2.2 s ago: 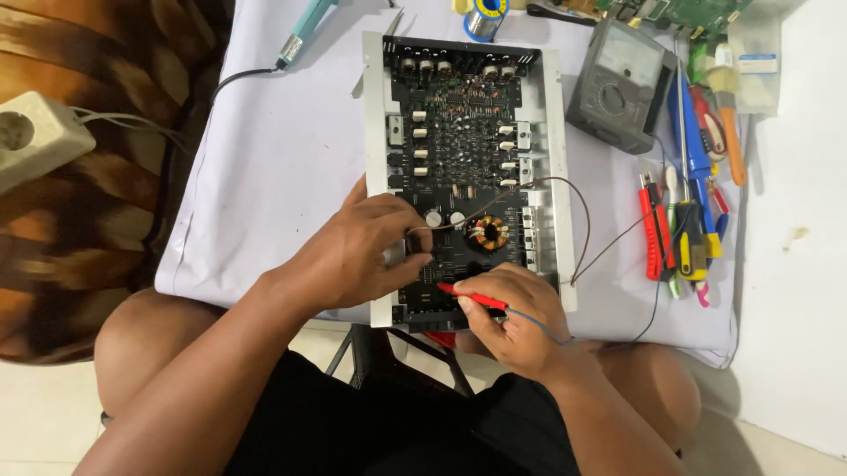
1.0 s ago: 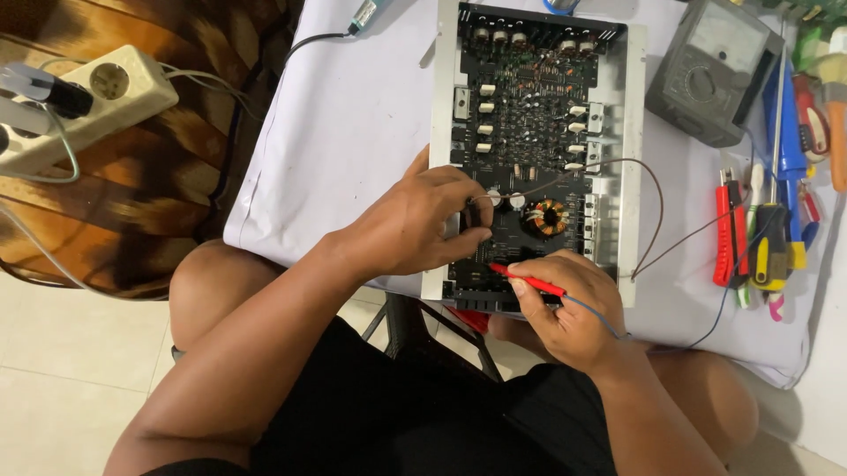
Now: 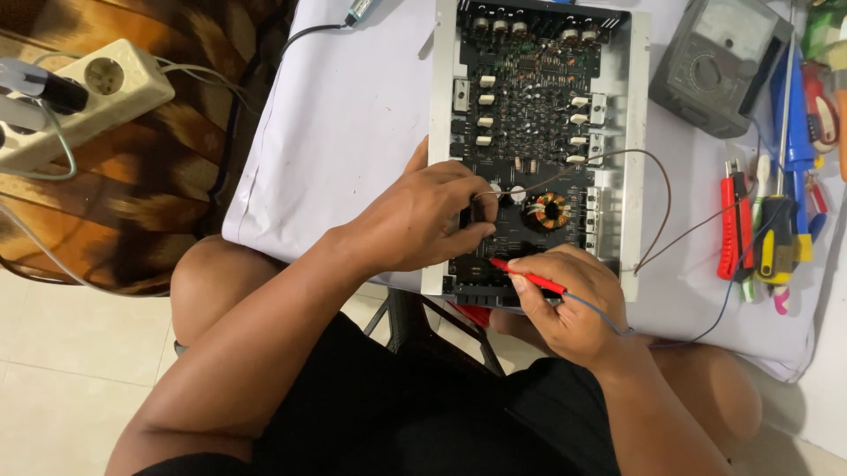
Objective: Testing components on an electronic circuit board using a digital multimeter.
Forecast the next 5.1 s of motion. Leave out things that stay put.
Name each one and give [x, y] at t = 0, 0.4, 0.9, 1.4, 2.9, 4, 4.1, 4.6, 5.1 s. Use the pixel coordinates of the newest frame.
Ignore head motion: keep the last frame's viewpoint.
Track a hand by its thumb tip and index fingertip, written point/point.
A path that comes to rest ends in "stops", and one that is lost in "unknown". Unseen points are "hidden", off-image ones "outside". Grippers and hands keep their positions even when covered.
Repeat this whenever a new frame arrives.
left hand: [487, 231]/[485, 221] [487, 232]/[485, 221] [488, 232]/[486, 221] [487, 233]/[485, 221] [463, 230]/[466, 219] [463, 232]/[471, 224] [464, 232]/[472, 224] [462, 231]/[460, 231] [458, 230]/[464, 226]

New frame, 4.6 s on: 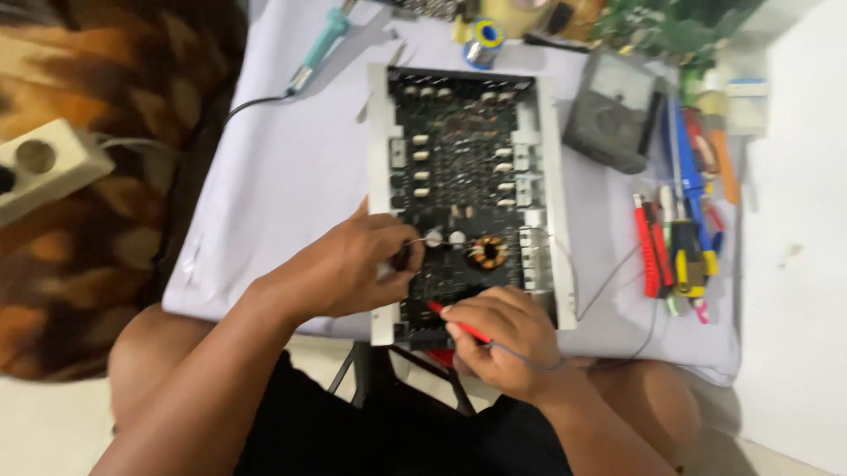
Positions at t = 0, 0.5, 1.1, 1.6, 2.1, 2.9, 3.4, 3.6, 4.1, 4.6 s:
red multimeter probe: [459, 323] [462, 322] [538, 284] [590, 265] [561, 255] [539, 280] [511, 299] [505, 297] stops
black multimeter probe: [401, 255] [403, 254] [405, 235] [424, 243] [421, 228] [429, 244] [432, 254] stops
left hand: [406, 279]/[403, 279] [402, 278]/[407, 274] [421, 258]/[421, 243] [442, 250]/[440, 241] [444, 238]/[438, 226] [451, 258]/[446, 249] [449, 269]/[443, 256] stops
right hand: [452, 321]/[444, 314] [455, 322]/[446, 312] [524, 280]/[522, 271] [578, 256]/[577, 252] [551, 255]/[546, 247] [522, 281]/[522, 271] [497, 296]/[496, 290] [491, 295]/[489, 288] stops

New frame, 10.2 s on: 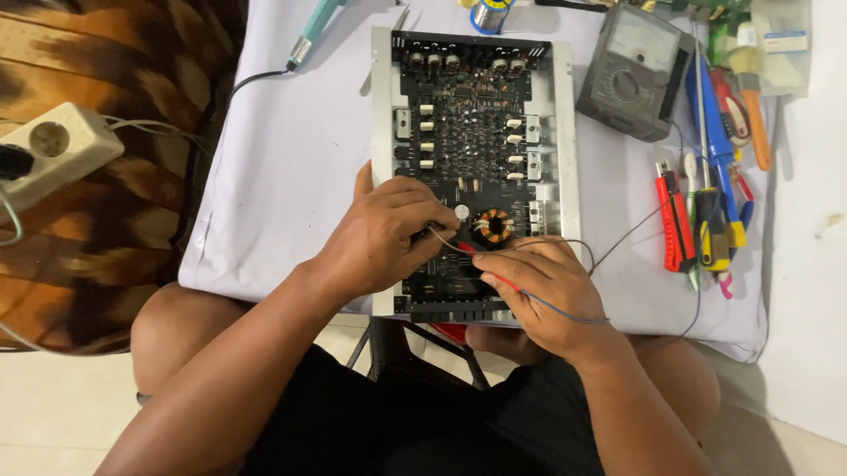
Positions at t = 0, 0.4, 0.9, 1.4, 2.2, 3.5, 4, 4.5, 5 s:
red multimeter probe: [491, 270] [491, 268] [495, 267] [493, 268] [492, 267] [511, 267] [505, 278] stops
right hand: [487, 272]/[473, 261] [486, 273]/[476, 259] [491, 272]/[482, 260] [492, 272]/[482, 262] [490, 274]/[481, 262] [504, 269]/[502, 258] [493, 273]/[488, 268] stops

